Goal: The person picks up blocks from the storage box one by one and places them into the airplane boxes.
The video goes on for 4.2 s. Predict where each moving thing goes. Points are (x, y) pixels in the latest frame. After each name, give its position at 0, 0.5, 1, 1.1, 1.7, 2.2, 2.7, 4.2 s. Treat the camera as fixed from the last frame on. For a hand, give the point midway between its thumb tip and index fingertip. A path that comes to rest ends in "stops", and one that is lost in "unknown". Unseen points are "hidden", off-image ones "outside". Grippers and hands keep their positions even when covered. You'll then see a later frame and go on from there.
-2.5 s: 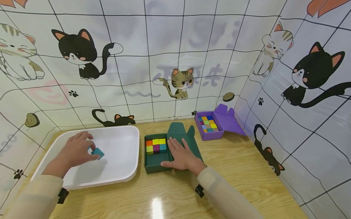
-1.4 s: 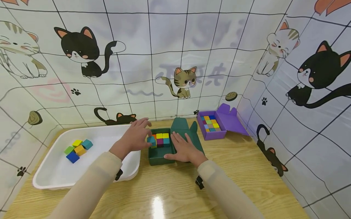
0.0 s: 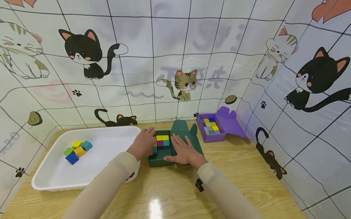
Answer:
dark blue block: (72, 158) (72, 158) (72, 158) (72, 158) (75, 158) (75, 159) (86, 153) (161, 145)
left hand: (155, 147) (122, 141) (78, 155) (75, 157) (69, 159) (69, 160) (84, 154) (163, 146)

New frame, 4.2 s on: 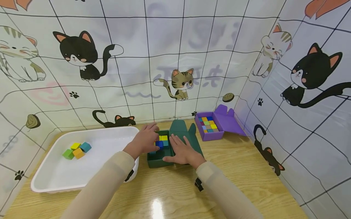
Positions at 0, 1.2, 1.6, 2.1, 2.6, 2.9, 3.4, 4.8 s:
orange block: (78, 153) (78, 153) (78, 153) (78, 153) (78, 153) (78, 153) (80, 153) (88, 146)
left hand: (161, 146) (160, 148) (160, 148) (157, 145) (117, 139) (93, 144) (79, 152) (87, 148)

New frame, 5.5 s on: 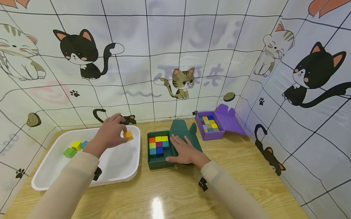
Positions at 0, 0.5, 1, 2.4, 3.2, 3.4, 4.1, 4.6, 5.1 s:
orange block: (128, 136) (154, 135) (167, 145) (167, 149) stops
left hand: (128, 136) (155, 136) (168, 145) (167, 149) (129, 141) (110, 143) (84, 147) (85, 144) (84, 147)

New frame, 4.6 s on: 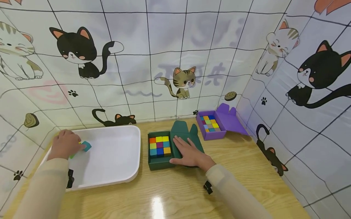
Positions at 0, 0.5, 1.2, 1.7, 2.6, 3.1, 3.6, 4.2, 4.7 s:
teal block: (86, 146) (86, 146) (90, 147) (91, 143) (141, 143) (155, 153) (154, 156) (154, 157) (154, 158)
left hand: (84, 145) (83, 148) (87, 149) (91, 144) (142, 144) (156, 154) (155, 157) (153, 157) (154, 154)

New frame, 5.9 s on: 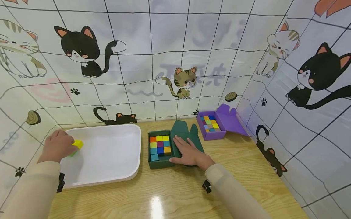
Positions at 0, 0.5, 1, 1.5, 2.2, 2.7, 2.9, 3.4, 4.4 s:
yellow block: (78, 144) (79, 143) (81, 144) (86, 147) (105, 141) (145, 142) (156, 146) (162, 155) (161, 156)
left hand: (76, 147) (76, 149) (77, 148) (85, 148) (105, 142) (145, 143) (157, 147) (164, 156) (159, 157)

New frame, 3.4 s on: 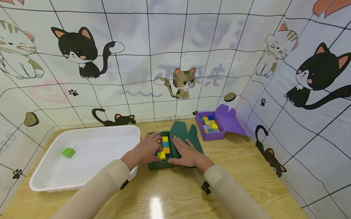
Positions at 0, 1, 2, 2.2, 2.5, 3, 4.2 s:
green block: (68, 153) (68, 153) (70, 152) (71, 151) (71, 151) (72, 153) (109, 142)
left hand: (163, 158) (158, 158) (91, 144) (80, 148) (70, 152) (67, 155) (110, 144)

